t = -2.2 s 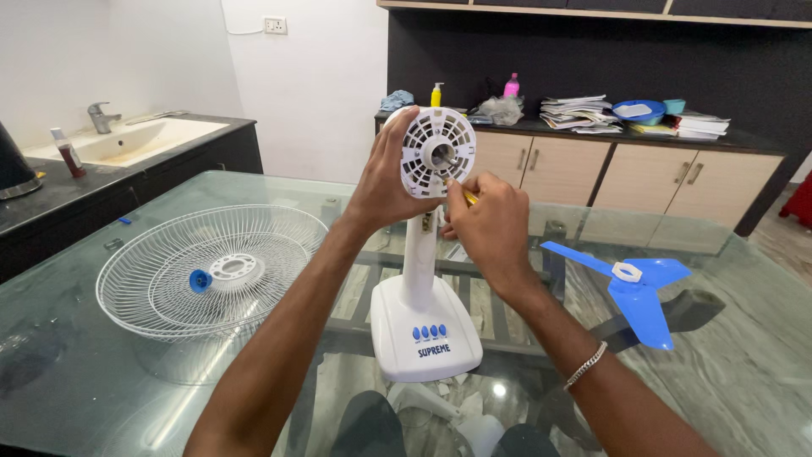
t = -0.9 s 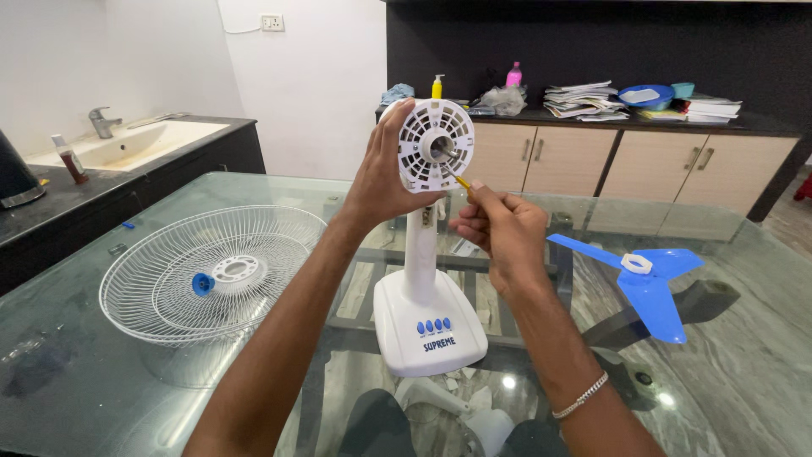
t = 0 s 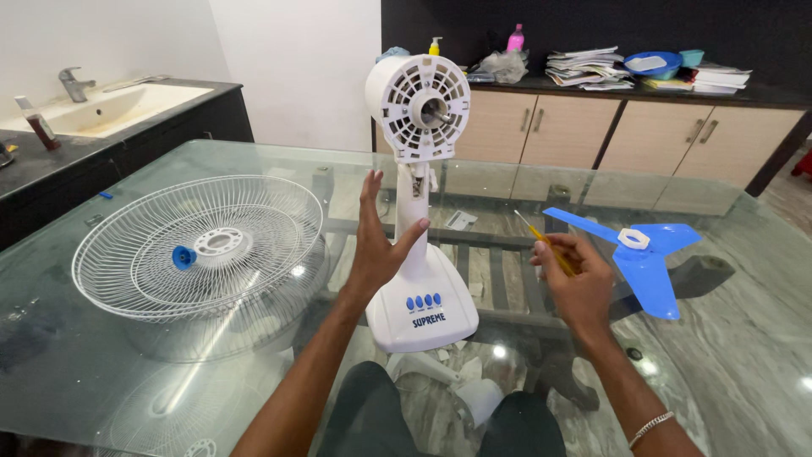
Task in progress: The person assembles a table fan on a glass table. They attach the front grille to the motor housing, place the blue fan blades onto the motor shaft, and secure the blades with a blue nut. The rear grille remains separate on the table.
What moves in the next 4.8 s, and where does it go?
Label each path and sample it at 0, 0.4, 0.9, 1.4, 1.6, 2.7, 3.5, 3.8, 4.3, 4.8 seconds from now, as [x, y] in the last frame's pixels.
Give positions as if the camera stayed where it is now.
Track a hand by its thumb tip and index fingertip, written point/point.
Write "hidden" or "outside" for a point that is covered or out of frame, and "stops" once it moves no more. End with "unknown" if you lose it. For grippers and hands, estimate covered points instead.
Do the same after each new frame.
white table fan body: [412, 206] [412, 206] [412, 206] [412, 206] [412, 206] [416, 195] [458, 196] [467, 211] [482, 239] [481, 245]
yellow screwdriver: [548, 245] [578, 282] [630, 324] [642, 329] stops
left hand: [425, 224]/[370, 173] [426, 238]/[381, 193] [427, 200]/[373, 153] [388, 166]/[361, 131] [385, 142]/[348, 97] [437, 130]/[416, 44] [407, 123]/[356, 75] [392, 162]/[349, 129] [392, 219]/[365, 207] [403, 237]/[383, 233]
right hand: [540, 248]/[542, 240] [568, 282]/[575, 277] [622, 328]/[637, 328] [540, 267]/[552, 251] [495, 242]/[507, 221] [395, 212]/[427, 183] [461, 232]/[453, 182] [473, 246]/[455, 209] [497, 265]/[473, 241] [506, 267]/[482, 244]

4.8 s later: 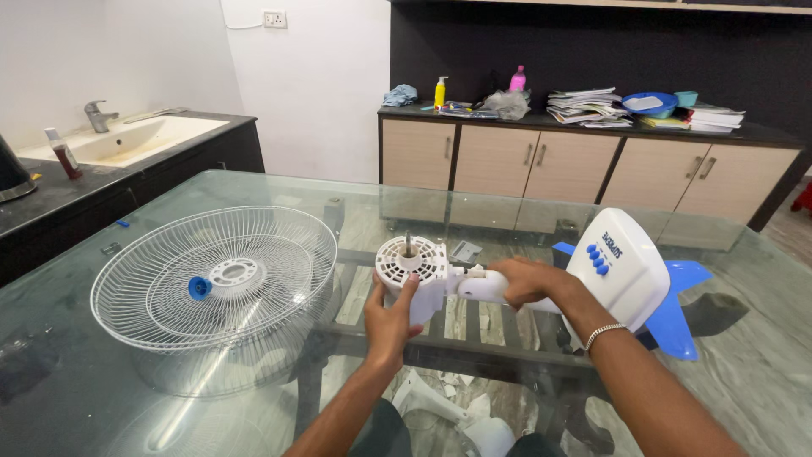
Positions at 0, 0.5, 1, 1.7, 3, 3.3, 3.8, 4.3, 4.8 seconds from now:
white table fan body: [492, 286] [494, 280] [501, 278] stops
blue cap nut: [199, 288] [199, 288] [199, 288] [199, 288] [199, 288] [202, 285] [206, 280] [259, 260] [348, 266]
left hand: [415, 277]/[395, 272] [416, 283]/[382, 267] [423, 295]/[387, 259] [416, 297]/[389, 263] [338, 282]/[326, 251] [252, 262]/[235, 236] [222, 293]/[209, 268] [277, 270]/[262, 248] [362, 276]/[356, 252]
right hand: [517, 308]/[492, 283] [520, 296]/[490, 260] [529, 295]/[500, 258] [520, 317]/[534, 277] [506, 326]/[513, 298] [508, 328]/[514, 298] [509, 325]/[515, 298] [505, 325]/[510, 298] [503, 326]/[507, 300]

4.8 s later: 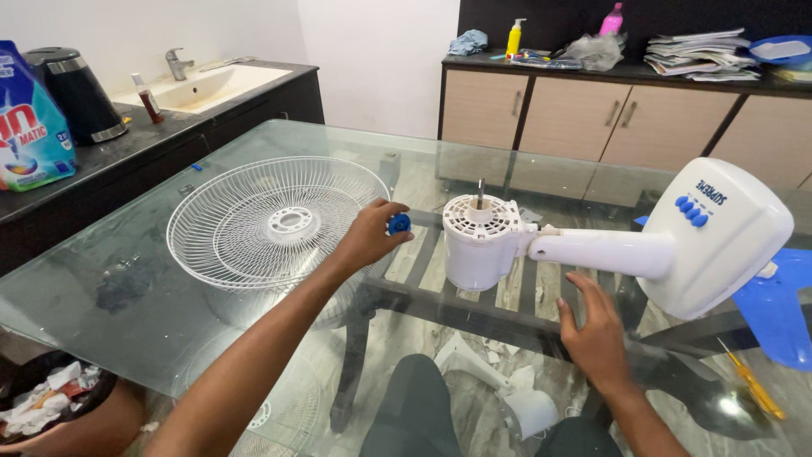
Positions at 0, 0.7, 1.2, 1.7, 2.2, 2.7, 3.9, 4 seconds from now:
blue cap nut: [398, 225] [422, 238] [413, 242] stops
white wire grille with perforated hub: [291, 221] [291, 221] [291, 221] [291, 221] [291, 221] [279, 226] [269, 220] [265, 217]
left hand: [412, 236]/[406, 210] [430, 248]/[421, 226] [409, 226]/[400, 196] [305, 221]/[285, 195] [181, 243]/[159, 233] [165, 241]/[154, 248] [147, 214]/[151, 226] [138, 208]/[146, 217]
right hand: [561, 302]/[569, 275] [562, 303]/[569, 276] [562, 304]/[569, 277] [579, 291]/[590, 265] [529, 229]/[541, 199] [425, 233]/[425, 207] [422, 285]/[422, 265] [420, 289]/[420, 268]

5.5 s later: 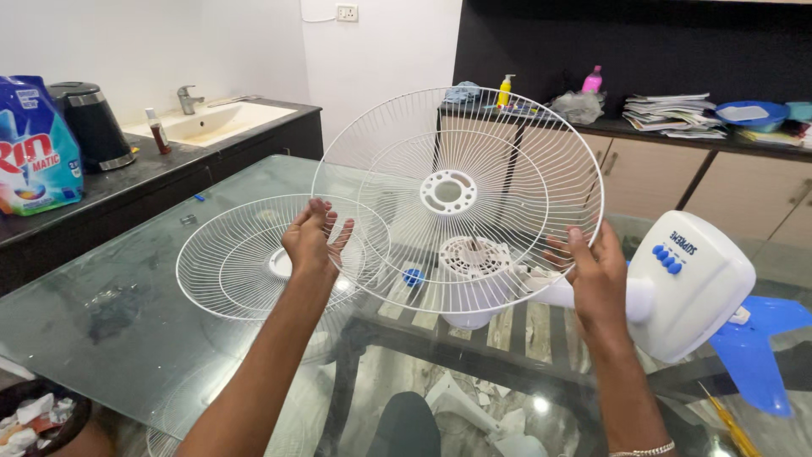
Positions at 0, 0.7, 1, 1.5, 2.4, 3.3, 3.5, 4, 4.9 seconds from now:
white wire grille with perforated hub: [448, 192] [474, 236] [473, 246] [475, 251] [489, 243] stops
left hand: [315, 199]/[324, 203] [342, 224]/[352, 233] [349, 231]/[356, 242] [332, 231]/[356, 244] [436, 294]/[435, 280] [460, 294]/[465, 286] [471, 286]/[462, 273] [432, 277]/[436, 271] [382, 232]/[373, 227]
right hand: [573, 230]/[574, 215] [621, 248]/[617, 265] [616, 260]/[613, 274] [629, 243]/[612, 277] [645, 288]/[654, 276] [609, 323]/[626, 283] [610, 325]/[627, 283] [625, 304]/[642, 278] [631, 282]/[629, 265]

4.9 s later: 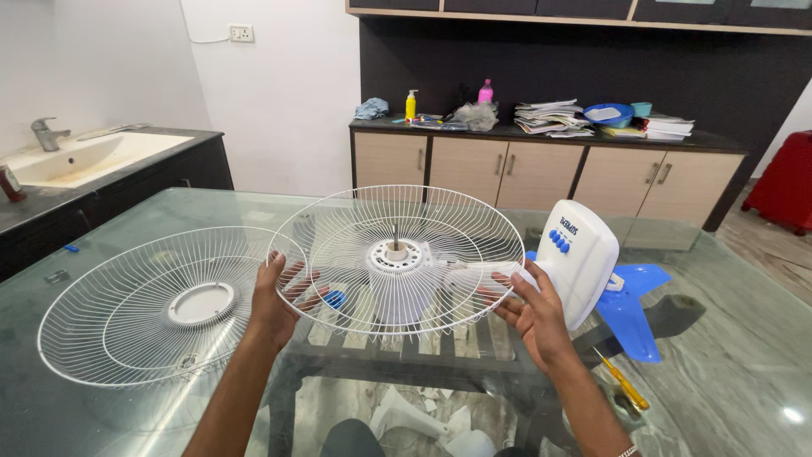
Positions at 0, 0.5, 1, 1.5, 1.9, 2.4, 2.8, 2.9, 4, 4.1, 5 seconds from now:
blue fan blades: [619, 293] [619, 293] [619, 293] [619, 293] [619, 293] [619, 293] [623, 300] [620, 297] [664, 334] [675, 345] [633, 372]
left hand: [282, 259]/[276, 254] [277, 254]/[280, 257] [243, 274]/[245, 267] [165, 302]/[159, 297] [201, 296]/[194, 284] [386, 243]/[380, 224] [475, 290]/[468, 254] [474, 296]/[469, 260] [498, 379]/[496, 343] [499, 380]/[498, 350] [502, 384]/[505, 352]
right hand: [520, 276]/[520, 259] [527, 278]/[521, 263] [541, 281]/[544, 268] [466, 298]/[467, 287] [498, 300]/[499, 285] [570, 315]/[571, 298] [631, 326]/[642, 305] [624, 325]/[636, 305] [669, 391]/[680, 367] [681, 405]/[691, 376] [688, 345]/[720, 318]

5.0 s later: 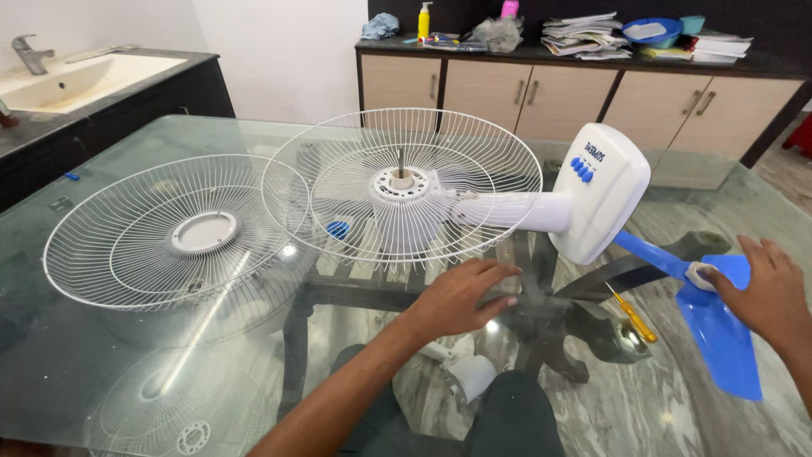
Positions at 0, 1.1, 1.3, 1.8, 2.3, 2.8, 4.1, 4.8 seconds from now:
white plastic lock nut: [702, 275] [702, 268] [702, 253] [638, 203] [446, 158] [404, 131] [390, 127] [399, 154]
left hand: [512, 303]/[517, 273] [512, 298]/[514, 268] [520, 312]/[527, 281] [496, 266]/[501, 234] [436, 153]/[457, 160] [412, 145]/[421, 132] [401, 136]/[385, 119] [406, 171]/[397, 138]
right hand: [706, 272]/[747, 245] [693, 271]/[699, 258] [693, 257]/[709, 241] [649, 199]/[698, 166] [452, 196]/[482, 124] [443, 191]/[461, 139] [547, 155]/[517, 157] [552, 179]/[552, 164]

